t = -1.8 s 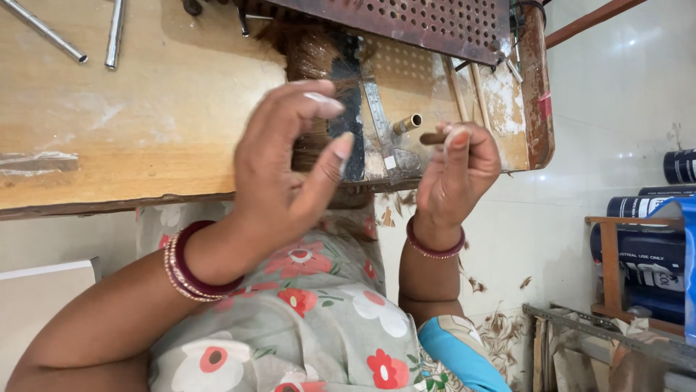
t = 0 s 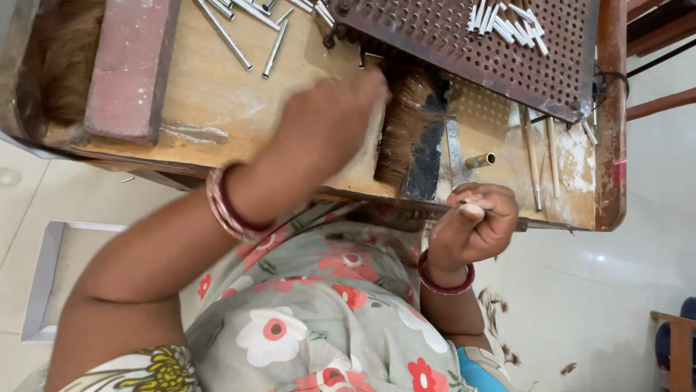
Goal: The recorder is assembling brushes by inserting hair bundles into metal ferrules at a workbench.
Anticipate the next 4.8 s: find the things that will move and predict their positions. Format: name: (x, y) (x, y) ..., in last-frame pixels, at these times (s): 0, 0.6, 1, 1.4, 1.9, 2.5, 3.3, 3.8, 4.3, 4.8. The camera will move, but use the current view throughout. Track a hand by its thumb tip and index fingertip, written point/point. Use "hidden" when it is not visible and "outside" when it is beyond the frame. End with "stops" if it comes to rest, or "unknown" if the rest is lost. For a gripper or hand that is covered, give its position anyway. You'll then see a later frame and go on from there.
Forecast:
metal-tipped wooden stick: (532, 158) (532, 158) (532, 158) (532, 158) (532, 158) (532, 158) (532, 158) (532, 158) (531, 168) (450, 208)
small brown hair tuft: (462, 203) (473, 198) (478, 201) (467, 207) (454, 214) (453, 221) (451, 215) hidden hidden hidden
silver metal ferrule: hidden hidden hidden (440, 230) (442, 211) (442, 218) (438, 211) (426, 204) (385, 142) (397, 149)
right hand: (468, 212)/(472, 200) (483, 206)/(486, 198) (487, 210)/(491, 200) (479, 212)/(474, 203) (475, 218)/(468, 208) (447, 220)/(465, 216) (437, 275)/(480, 196) (446, 226)/(453, 211) (528, 188)/(536, 192) (456, 223)/(469, 223)

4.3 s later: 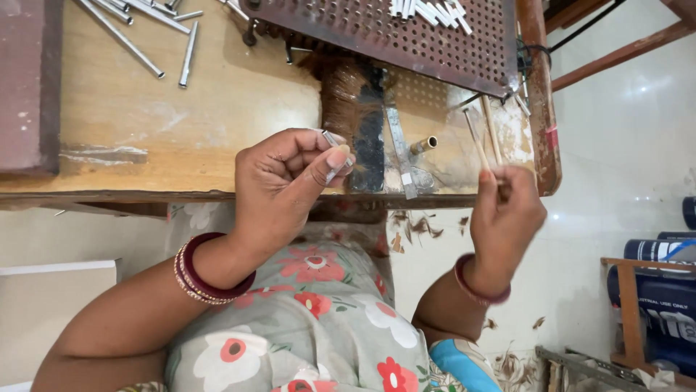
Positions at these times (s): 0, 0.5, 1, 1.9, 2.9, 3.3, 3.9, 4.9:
metal-tipped wooden stick: (480, 150) (403, 201) (446, 167) (482, 128) stops
small brown hair tuft: hidden hidden (344, 152) hidden (448, 181) (428, 189) (427, 192) hidden
silver metal ferrule: (332, 140) (345, 147) (358, 161) (387, 220) (450, 201) (434, 204) (433, 210) hidden
left hand: (336, 154)/(339, 151) (350, 160)/(350, 159) (366, 174)/(360, 173) (365, 195)/(366, 199) (390, 246)/(383, 234) (395, 235)/(404, 217) (420, 222)/(416, 216) (373, 176)/(356, 97)
right hand: (482, 170)/(489, 172) (415, 213)/(427, 211) (451, 184)/(458, 178) (391, 238)/(398, 219) (446, 212)/(457, 207) (436, 215)/(442, 208) (429, 225)/(447, 228) (381, 174)/(395, 162)

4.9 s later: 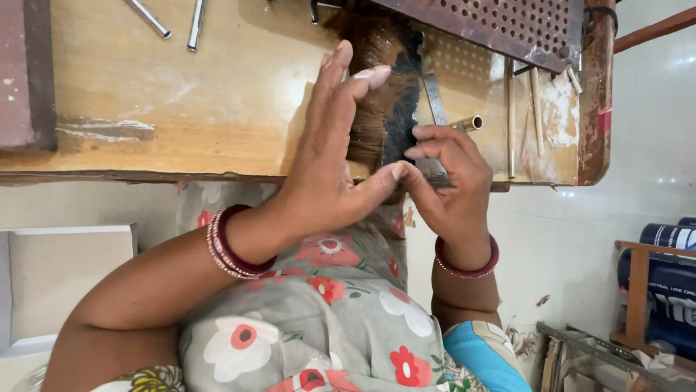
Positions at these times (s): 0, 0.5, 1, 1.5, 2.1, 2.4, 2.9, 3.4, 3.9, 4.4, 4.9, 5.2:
small brown hair tuft: hidden hidden hidden hidden (403, 165) (444, 204) hidden hidden hidden hidden hidden hidden
left hand: (391, 163)/(378, 72) (340, 136)/(334, 97) (350, 147)/(348, 136) (405, 171)/(386, 172) (390, 156)/(380, 167) (433, 197)/(420, 201) (451, 138)/(488, 79) (446, 142)/(487, 94) (445, 117)/(468, 44) (343, 78)/(321, 83) (339, 77)/(322, 76) (339, 83)/(322, 81)
right hand: (399, 160)/(415, 147) (361, 148)/(365, 142) (369, 138)/(377, 134) (413, 174)/(424, 168) (454, 193)/(469, 177) (426, 217)/(434, 180) (487, 126)/(482, 124) (474, 135)/(475, 132) (439, 166)/(502, 113) (442, 130)/(460, 128) (445, 123)/(469, 125) (445, 125)/(465, 127)

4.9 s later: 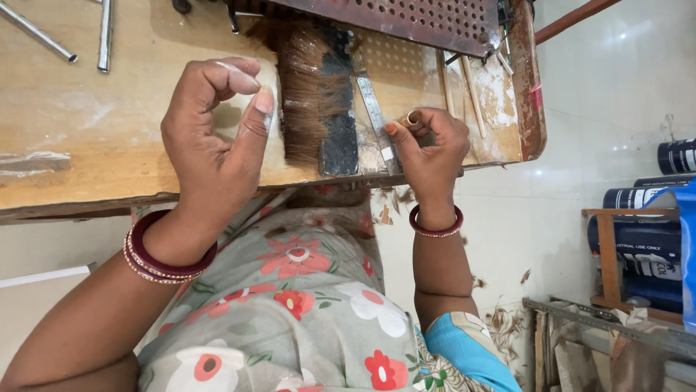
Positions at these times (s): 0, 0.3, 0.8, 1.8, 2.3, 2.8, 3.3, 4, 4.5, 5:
small brown hair tuft: hidden hidden hidden hidden (410, 179) (409, 180) (392, 193) (390, 199) (396, 199) (387, 204)
left hand: (264, 96)/(247, 97) (267, 101)/(249, 102) (275, 104)/(258, 108) (373, 184)/(362, 192) outside unknown
right hand: (387, 125)/(410, 124) (387, 126)/(408, 126) (410, 112)/(417, 115) (375, 202)/(383, 181) (421, 187)/(423, 177) (420, 190)/(422, 175) (413, 192)/(408, 180) (393, 197)/(401, 190) (377, 256)/(396, 178) (388, 275)/(406, 177)

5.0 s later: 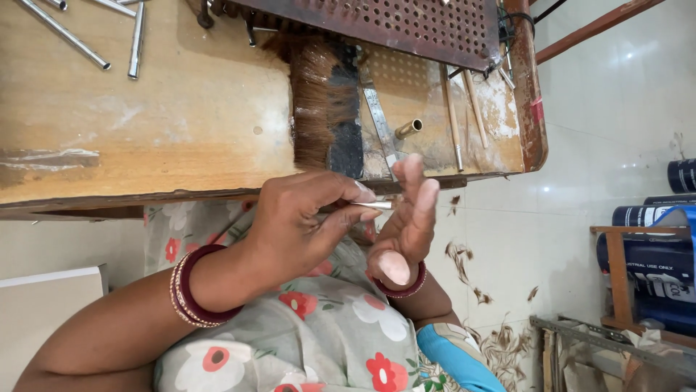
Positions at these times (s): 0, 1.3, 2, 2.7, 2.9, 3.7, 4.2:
metal-tipped wooden stick: (452, 118) (379, 189) (437, 129) (448, 121) stops
small brown hair tuft: (394, 205) hidden (337, 163) hidden hidden (413, 180) (398, 182)
silver metal ferrule: (374, 205) (313, 131) (347, 174) (367, 216) (367, 218) (419, 200) (405, 198)
left hand: (362, 210)/(362, 198) (317, 143)/(321, 141) (349, 179)/(340, 182) (348, 190)/(350, 196) (349, 192)/(353, 197) (381, 237)/(373, 216) (364, 235)/(362, 221)
right hand: (393, 272)/(412, 180) (400, 203)/(410, 198) (435, 159)/(442, 141) (368, 231)/(379, 213) (367, 232)/(375, 216) (420, 214)/(427, 207) (410, 204)/(414, 198)

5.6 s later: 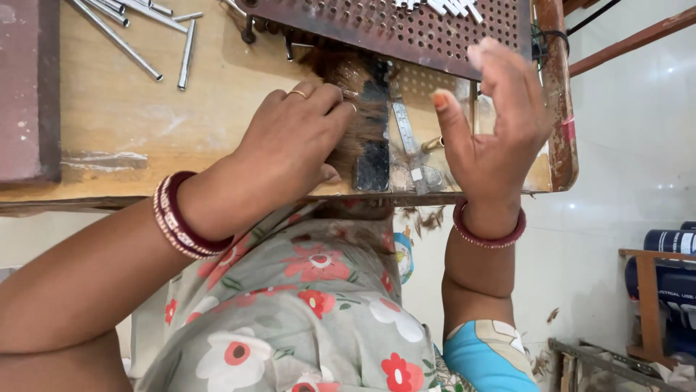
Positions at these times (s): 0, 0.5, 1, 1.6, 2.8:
left hand: (332, 176)/(345, 114) (367, 179)/(349, 93) (309, 181)/(315, 99) (328, 178)/(327, 147) (383, 193)/(370, 195)
right hand: (438, 86)/(473, 56) (434, 187)/(426, 112) (392, 184)/(380, 155) (346, 163)/(353, 166) (397, 199)/(400, 188)

